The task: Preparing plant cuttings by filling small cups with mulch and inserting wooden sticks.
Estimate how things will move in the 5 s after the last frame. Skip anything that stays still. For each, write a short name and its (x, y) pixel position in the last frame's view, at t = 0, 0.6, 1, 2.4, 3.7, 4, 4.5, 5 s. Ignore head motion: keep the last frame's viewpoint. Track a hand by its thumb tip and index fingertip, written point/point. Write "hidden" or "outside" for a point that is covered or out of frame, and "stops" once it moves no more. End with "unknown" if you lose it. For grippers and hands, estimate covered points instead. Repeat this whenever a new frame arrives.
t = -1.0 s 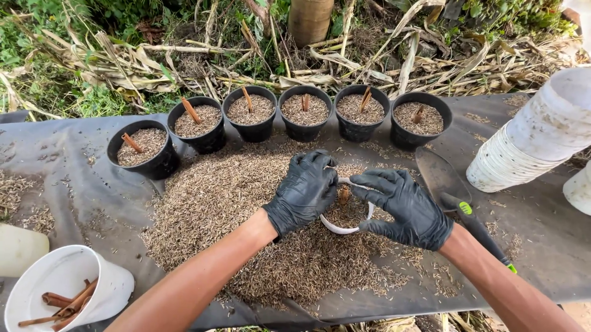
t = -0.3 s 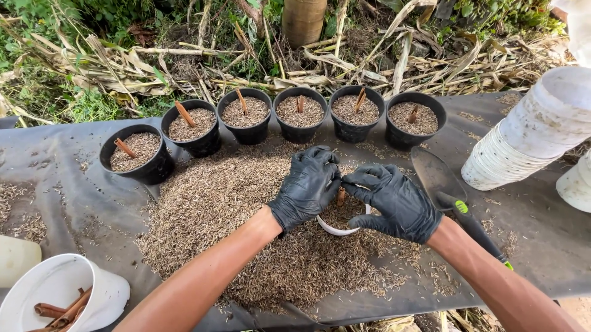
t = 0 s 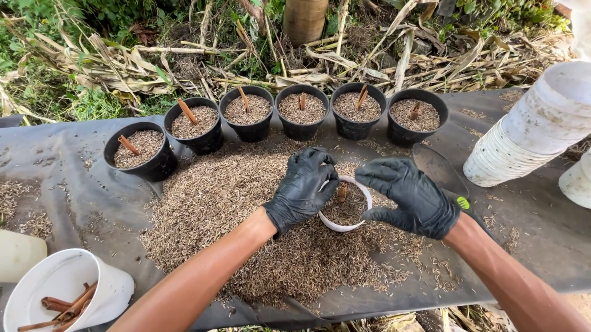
left hand: (338, 189)/(334, 187) (339, 210)/(337, 190) (342, 218)/(335, 199) (338, 250)/(349, 208) (344, 246)/(350, 204) (346, 244)/(353, 203) (347, 241)/(348, 207) (338, 231)/(341, 197)
right hand: (359, 222)/(360, 182) (351, 239)/(344, 195) (350, 238)/(347, 203) (346, 247)/(348, 227) (349, 234)/(346, 213) (349, 233)/(349, 213) (349, 233)/(350, 210) (350, 233)/(345, 210)

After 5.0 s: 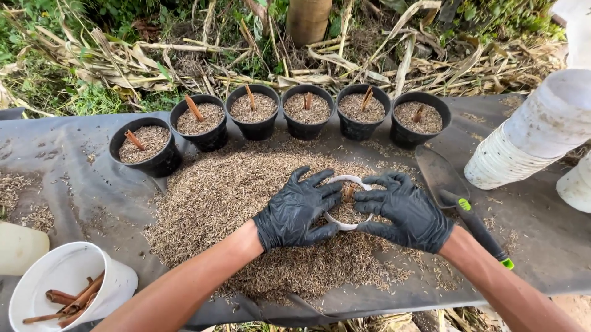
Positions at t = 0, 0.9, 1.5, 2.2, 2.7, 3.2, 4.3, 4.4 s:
left hand: (343, 229)/(345, 196) (347, 229)/(349, 191) (343, 241)/(345, 208) (349, 240)/(355, 203) (349, 242)/(358, 205) (271, 186)/(279, 180) (91, 304)/(88, 290) (75, 297)/(76, 287)
right hand: (355, 232)/(350, 208) (352, 235)/(349, 198) (355, 243)/(359, 216) (354, 239)/(354, 215) (350, 242)/(349, 218) (364, 215)/(358, 206) (364, 227)/(359, 219) (365, 224)/(360, 218)

